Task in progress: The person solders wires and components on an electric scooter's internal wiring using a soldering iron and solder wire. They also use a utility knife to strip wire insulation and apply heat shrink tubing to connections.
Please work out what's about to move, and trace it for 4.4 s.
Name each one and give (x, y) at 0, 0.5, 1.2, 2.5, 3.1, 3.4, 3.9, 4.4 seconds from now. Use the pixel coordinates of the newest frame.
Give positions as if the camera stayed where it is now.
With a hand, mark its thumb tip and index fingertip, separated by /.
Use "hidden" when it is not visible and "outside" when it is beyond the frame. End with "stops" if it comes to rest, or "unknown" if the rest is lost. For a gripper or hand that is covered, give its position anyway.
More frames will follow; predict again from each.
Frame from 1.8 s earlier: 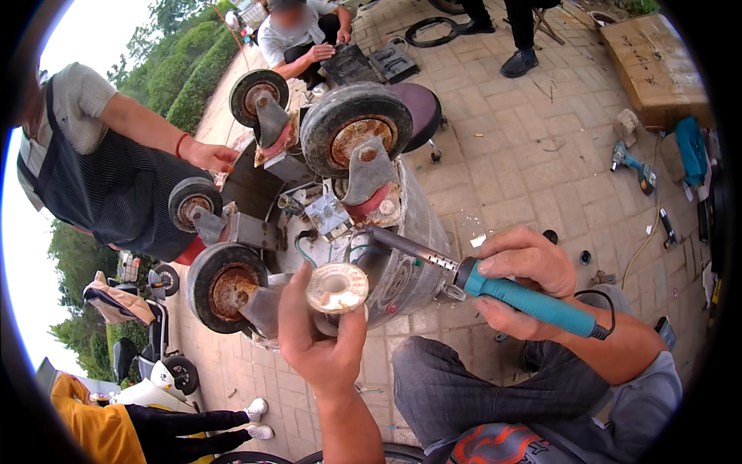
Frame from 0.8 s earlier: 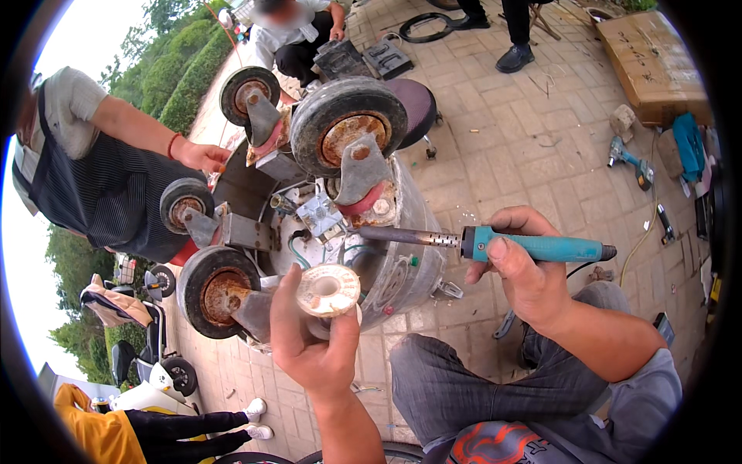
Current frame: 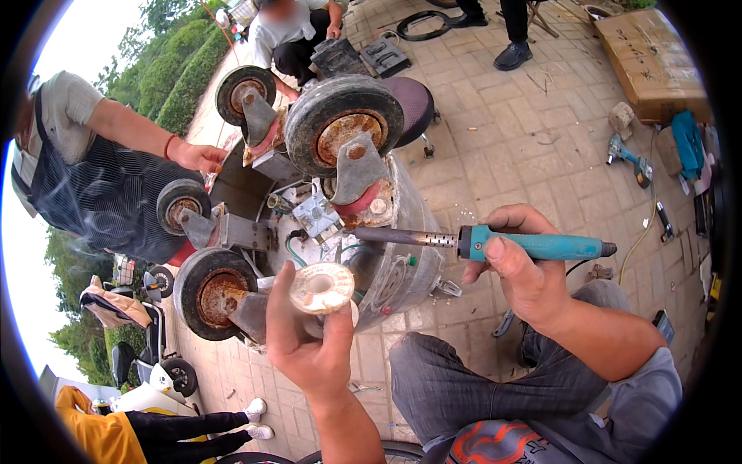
teal soldering iron: (485, 242) (482, 240) (485, 239) (486, 240) (524, 225) (527, 232) (522, 196) (369, 164)
white solder wire spool: (321, 288) (321, 287) (321, 285) (317, 284) (499, 307) (497, 312) (510, 316) (510, 316)
left hand: (340, 300)/(284, 268) (340, 300)/(284, 266) (340, 296)/(284, 264) (333, 299)/(278, 264) (498, 313)/(493, 300) (497, 318)/(494, 306) (338, 307)/(323, 288) (350, 267)/(339, 258)
right hand: (491, 243)/(484, 221) (491, 239)/(483, 220) (496, 235)/(487, 218) (500, 234)/(488, 218) (546, 222)/(530, 204) (542, 229)/(527, 211) (558, 196)/(531, 172) (395, 259)/(357, 180)

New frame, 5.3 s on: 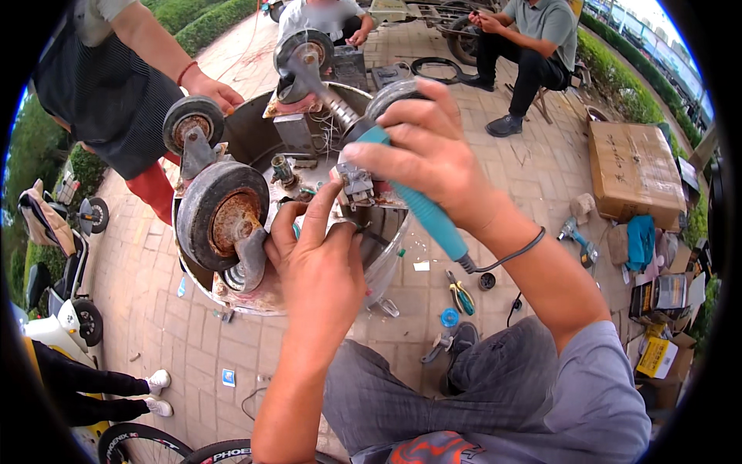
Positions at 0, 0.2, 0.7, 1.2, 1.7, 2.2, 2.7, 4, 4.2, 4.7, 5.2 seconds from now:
teal soldering iron: (373, 142) (426, 137) (441, 157) (325, 175) (308, 166) (322, 211) (317, 196) (312, 163) (312, 151) (311, 148) (312, 144)
small metal thermostat switch: (355, 181) (347, 180) (342, 183) (331, 210) hidden hidden hidden hidden hidden (323, 211) (329, 212)
left hand: (348, 246)/(347, 236) (345, 239)/(345, 228) (348, 234)/(343, 225) (349, 242)/(349, 229) (339, 245)/(337, 222) (331, 251)/(331, 231) (339, 240)/(334, 225) (338, 229)/(333, 229) (341, 225)/(336, 233) (340, 229)/(313, 206) (336, 232)/(308, 194)
right hand: (387, 164)/(355, 147) (419, 172)/(401, 142) (420, 197)/(415, 166) (350, 202)/(309, 185) (334, 198)/(299, 175) (327, 197)/(307, 177) (350, 221)/(313, 200) (352, 196)/(329, 191) (352, 192)/(333, 187) (352, 194)/(335, 183) (352, 190)/(335, 178)

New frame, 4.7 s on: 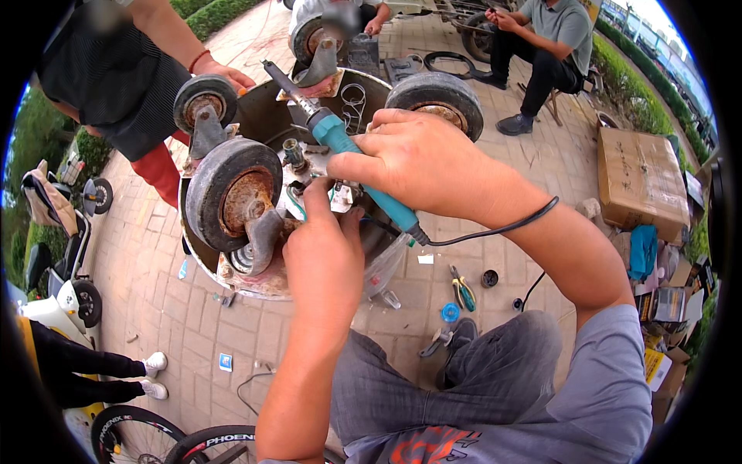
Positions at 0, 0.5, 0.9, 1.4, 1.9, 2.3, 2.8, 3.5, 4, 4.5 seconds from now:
teal soldering iron: (330, 131) (331, 127) (333, 126) (334, 127) (324, 121) (331, 112) (336, 113) (339, 116) (330, 120) (348, 103)
small metal thermostat switch: (340, 195) (343, 197) (343, 196) (345, 195) (349, 197) (353, 178) (351, 172) (350, 171) (351, 172) (357, 162)
left hand: (353, 215)/(327, 190) (349, 218)/(322, 178) (353, 212)/(328, 173) (352, 216)/(329, 176) (360, 216)/(341, 183) (361, 213)/(342, 185) (358, 209)/(340, 184) (361, 210)/(340, 187) (362, 214)/(342, 186) (362, 212)/(344, 178)
right hand: (369, 180)/(353, 168) (369, 176)/(353, 163) (368, 175)/(350, 161) (368, 174)/(352, 163) (358, 168)/(333, 156) (360, 161)/(345, 144) (369, 164)/(340, 147) (373, 165)/(344, 149) (362, 170)/(341, 150) (383, 158)/(352, 139)

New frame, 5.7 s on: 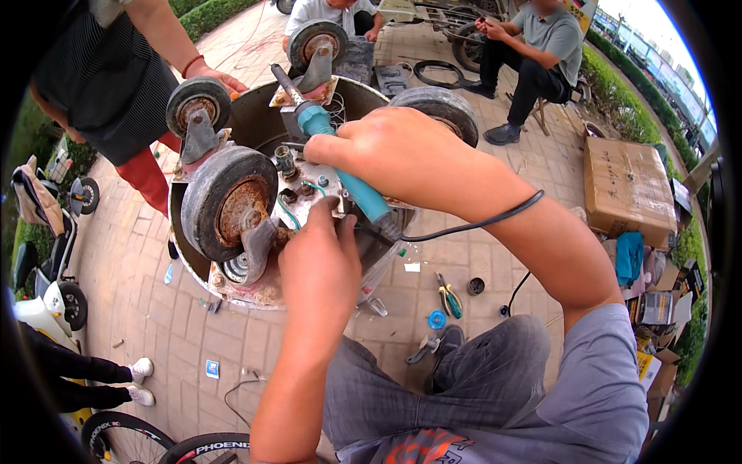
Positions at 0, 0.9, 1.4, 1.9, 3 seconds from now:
teal soldering iron: (317, 123) (328, 132) (330, 121) (333, 122) (328, 128)
small metal thermostat switch: (348, 202) (340, 188) stops
left hand: (349, 220)/(336, 204) (339, 225)/(330, 237) (344, 220)/(336, 234) (347, 218)/(339, 219) (342, 221)/(333, 199)

